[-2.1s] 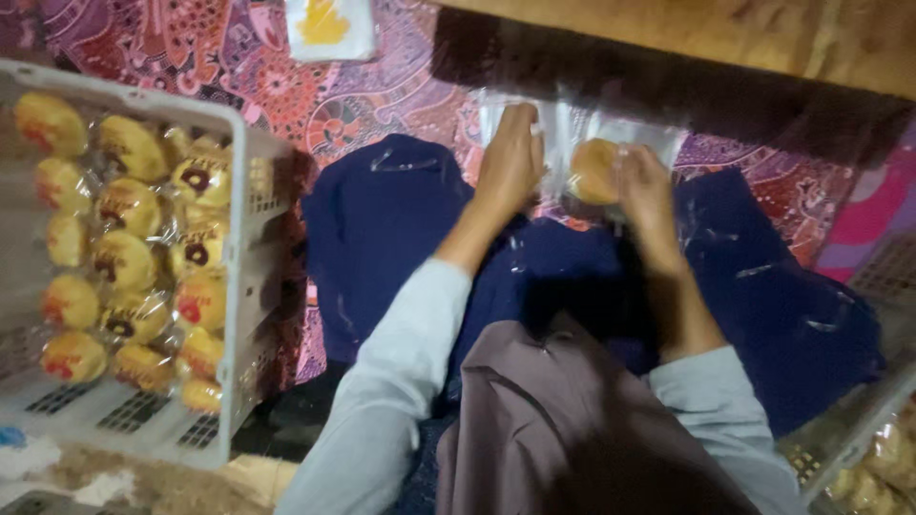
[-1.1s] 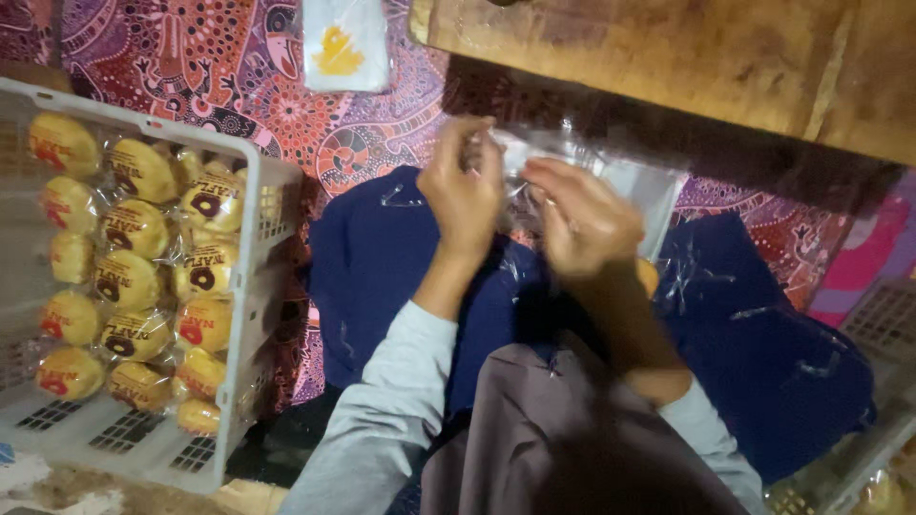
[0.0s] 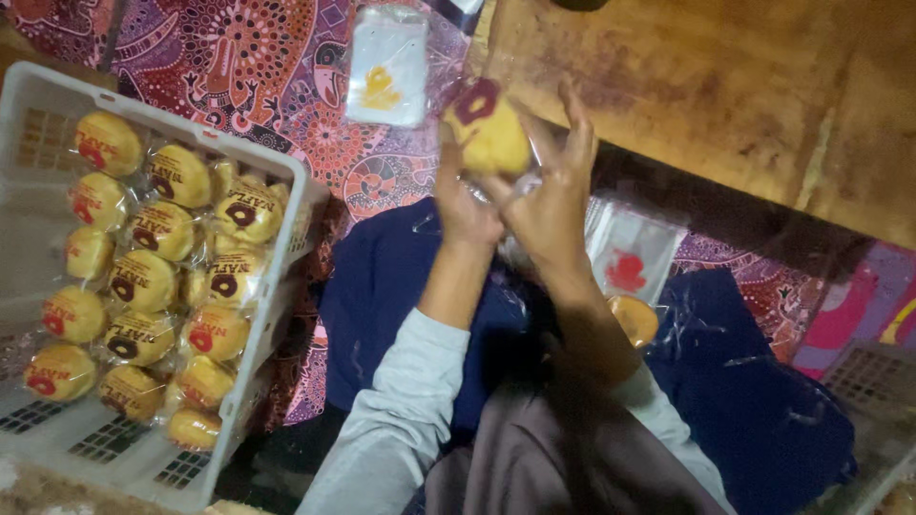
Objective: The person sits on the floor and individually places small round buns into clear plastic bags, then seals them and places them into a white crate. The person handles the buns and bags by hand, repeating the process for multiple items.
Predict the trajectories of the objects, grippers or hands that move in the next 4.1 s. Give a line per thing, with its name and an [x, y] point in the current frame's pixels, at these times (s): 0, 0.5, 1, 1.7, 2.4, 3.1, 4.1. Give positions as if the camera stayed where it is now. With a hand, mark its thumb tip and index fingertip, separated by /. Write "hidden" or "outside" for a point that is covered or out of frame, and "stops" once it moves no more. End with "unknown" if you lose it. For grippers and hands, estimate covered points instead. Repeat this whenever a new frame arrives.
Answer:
round yellow bun: [487, 132] [465, 256] [446, 315] [470, 319] [538, 292] [625, 348] [625, 348]
clear printed plastic bag: [490, 140] [469, 258] [447, 310] [471, 313] [538, 292] [625, 348] [625, 348]
clear printed plastic bag: hidden hidden [553, 230] [553, 230] [553, 230] [572, 211] [579, 224]
left hand: [448, 132]/[466, 97] [456, 269]/[460, 252] [428, 280]/[430, 268] [423, 278]/[453, 277] [510, 300]/[508, 298] [571, 215]/[555, 177] [553, 193]/[558, 179]
right hand: [483, 177]/[526, 113] [494, 267]/[483, 251] [434, 295]/[423, 272] [501, 275]/[467, 267] [545, 285]/[556, 261] [585, 204]/[585, 194] [594, 196]/[593, 181]

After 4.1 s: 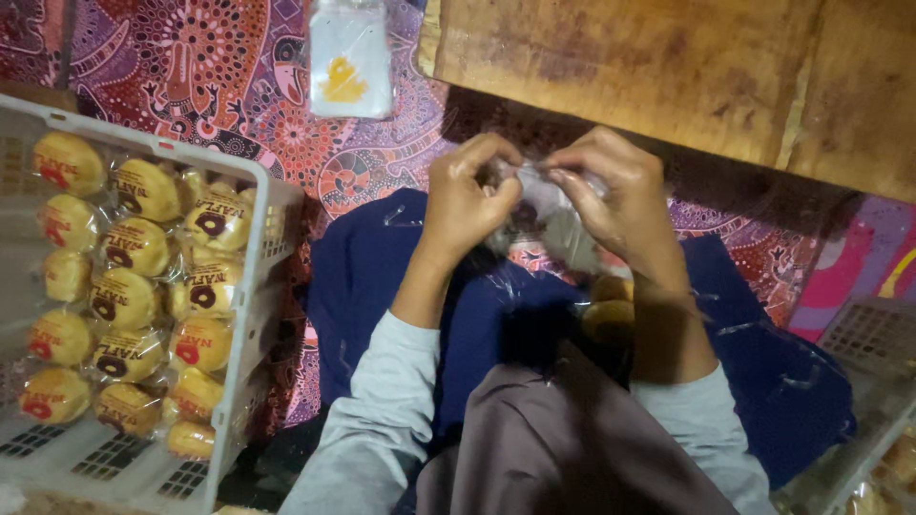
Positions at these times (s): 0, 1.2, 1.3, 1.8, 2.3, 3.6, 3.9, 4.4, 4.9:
round yellow bun: [610, 320] [610, 320] [610, 320] [610, 320] [610, 320] [610, 320] [610, 320] [612, 338] outside
clear printed plastic bag: [610, 320] [610, 320] [610, 320] [610, 320] [610, 320] [610, 320] [610, 320] [612, 338] outside
round yellow bun: hidden [457, 27] [451, 127] [428, 156] [399, 312] [417, 292] [467, 307] [637, 338] outside
clear printed plastic bag: [541, 207] [354, 111] [356, 109] [430, 166] [402, 301] [416, 291] [465, 306] [637, 338] outside
left hand: [513, 177]/[516, 160] [291, 101]/[318, 69] [294, 103]/[311, 72] [496, 262]/[450, 177] [375, 269]/[381, 254] [376, 314]/[384, 318] [434, 328]/[434, 343] [577, 295]/[605, 301] [630, 293]/[604, 268]
right hand: [553, 176]/[550, 161] [447, 76]/outside [436, 160]/[470, 79] [438, 200]/[454, 125] [400, 299]/[408, 291] [459, 271]/[463, 277] [495, 301]/[502, 300] [636, 333]/[675, 297] outside

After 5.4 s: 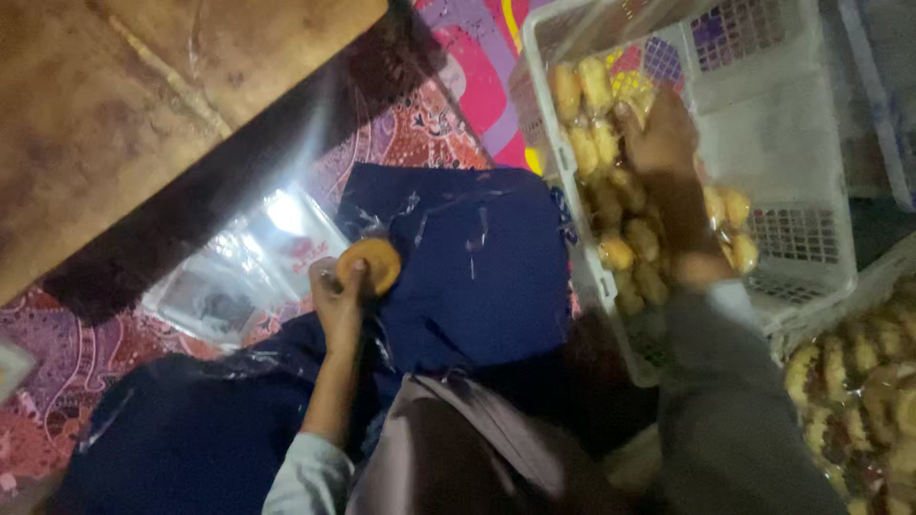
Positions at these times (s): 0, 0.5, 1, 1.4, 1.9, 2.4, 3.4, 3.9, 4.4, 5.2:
round yellow bun: hidden hidden hidden hidden hidden outside outside outside outside [81, 488]
clear printed plastic bag: [215, 293] [215, 293] [219, 300] [184, 307] [48, 387] outside outside outside [128, 505] [103, 467]
left hand: [359, 266]/[342, 265] [352, 221]/[351, 227] [200, 292]/[194, 290] [199, 296]/[181, 294] [10, 375]/outside outside outside outside outside/[79, 513] outside
right hand: [614, 112]/[660, 80] [528, 156]/[552, 115] [432, 139]/[447, 89] [156, 279]/[149, 236] outside outside outside outside/[71, 495] [70, 480]/[30, 482] [97, 428]/[118, 426]

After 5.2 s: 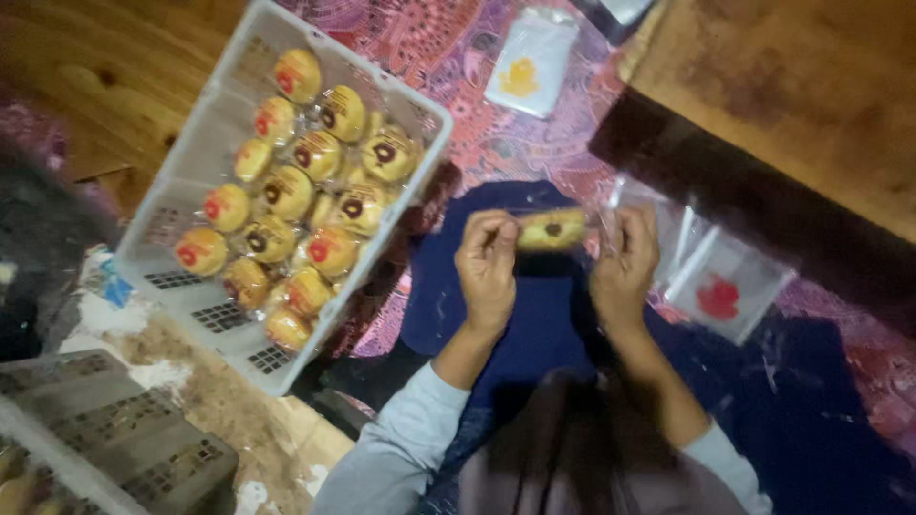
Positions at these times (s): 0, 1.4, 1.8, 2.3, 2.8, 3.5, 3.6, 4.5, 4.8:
round yellow bun: [551, 229] hidden hidden [681, 314] stops
clear printed plastic bag: [551, 229] hidden hidden [681, 314] stops
round yellow bun: outside outside outside outside [662, 22] [706, 238] [668, 210] [645, 248] [565, 278]
clear printed plastic bag: [647, 229] [655, 205] [655, 247] [602, 93] [529, 82] [612, 161] [633, 175] [641, 243] [565, 283]
left hand: [508, 233]/[513, 237] [657, 177]/[660, 148] [648, 169]/[652, 161] [563, 71]/[553, 59] [479, 60]/[508, 48] [565, 123]/[596, 102] [577, 136]/[613, 107] [630, 316]/[613, 248] [566, 309]/[567, 300]
right hand: [603, 220]/[594, 229] [670, 187]/[676, 174] [683, 205]/[689, 180] [697, 41]/[692, 25] [654, 51]/outside [639, 251]/[746, 182] [624, 244]/[726, 191] [626, 260]/[662, 221] [595, 288]/[597, 256]

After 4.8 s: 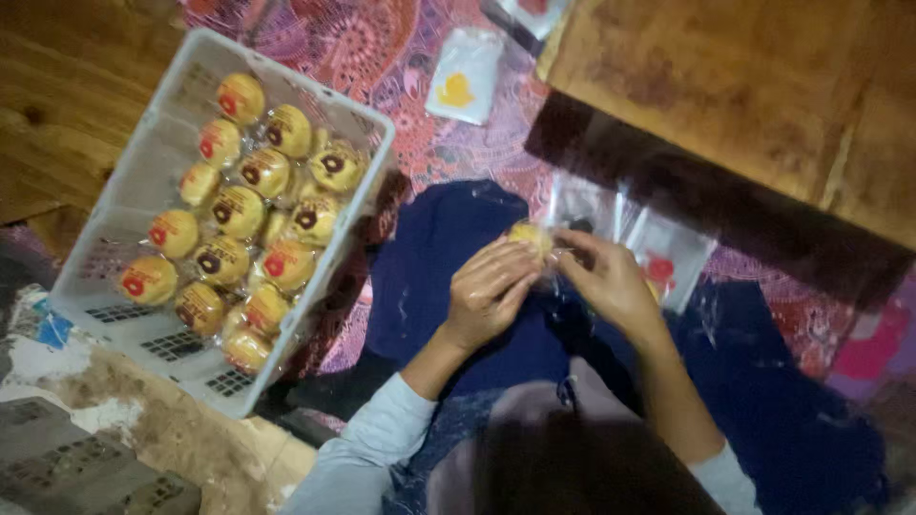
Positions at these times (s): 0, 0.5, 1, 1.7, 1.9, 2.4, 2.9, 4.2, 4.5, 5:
round yellow bun: [651, 293] [651, 293] [651, 293] [651, 293] [651, 293] [651, 293] [642, 301] outside hidden hidden
clear printed plastic bag: [651, 293] [651, 293] [651, 293] [651, 293] [651, 293] [651, 293] [642, 301] outside hidden hidden
round yellow bun: [528, 240] [487, 279] [505, 246] [508, 268] [517, 269] [527, 269] [648, 294] outside hidden hidden
clear printed plastic bag: [528, 243] [490, 272] [504, 242] [507, 260] [514, 266] [520, 271] [641, 295] outside hidden hidden
stained brown wooden board: [751, 93] [751, 93] [751, 93] [751, 93] [751, 93] [751, 93] [751, 93] [751, 93] [751, 93] outside
left hand: [532, 275]/[532, 266] [474, 243]/[482, 242] [490, 255]/[496, 242] [477, 251]/[480, 240] [486, 244]/[490, 242] [492, 275]/[489, 291] [626, 269]/[618, 284] [515, 211]/[496, 186] [475, 185]/[460, 168] [629, 83]/[636, 111]
right hand: [558, 264]/[557, 240] [502, 268]/[499, 252] [545, 279]/[544, 237] [533, 258]/[520, 242] [540, 247]/[533, 232] [556, 278]/[559, 287] [644, 289]/[676, 275] outside outside outside

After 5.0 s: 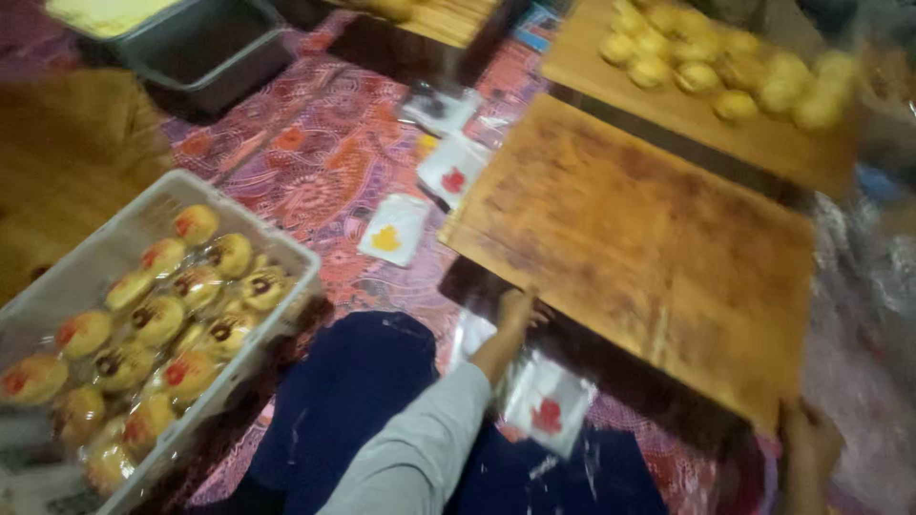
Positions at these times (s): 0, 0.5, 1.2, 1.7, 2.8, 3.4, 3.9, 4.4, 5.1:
stained brown wooden board: [637, 257] [635, 258] [178, 156] [102, 126] [213, 124] [213, 124] [213, 124] [213, 124] hidden
light wooden board with rows of buns: [422, 14] [422, 14] [422, 14] [422, 14] outside [418, 34] [454, 79] [504, 158] [644, 229]
left hand: [539, 276]/[545, 297] [493, 263]/[500, 276] [209, 191]/[193, 179] [96, 164]/[98, 163] [448, 196]/[450, 195] [390, 196]/[396, 192] [350, 161]/[366, 155] [378, 283]/[393, 277] [645, 424]/[656, 443]

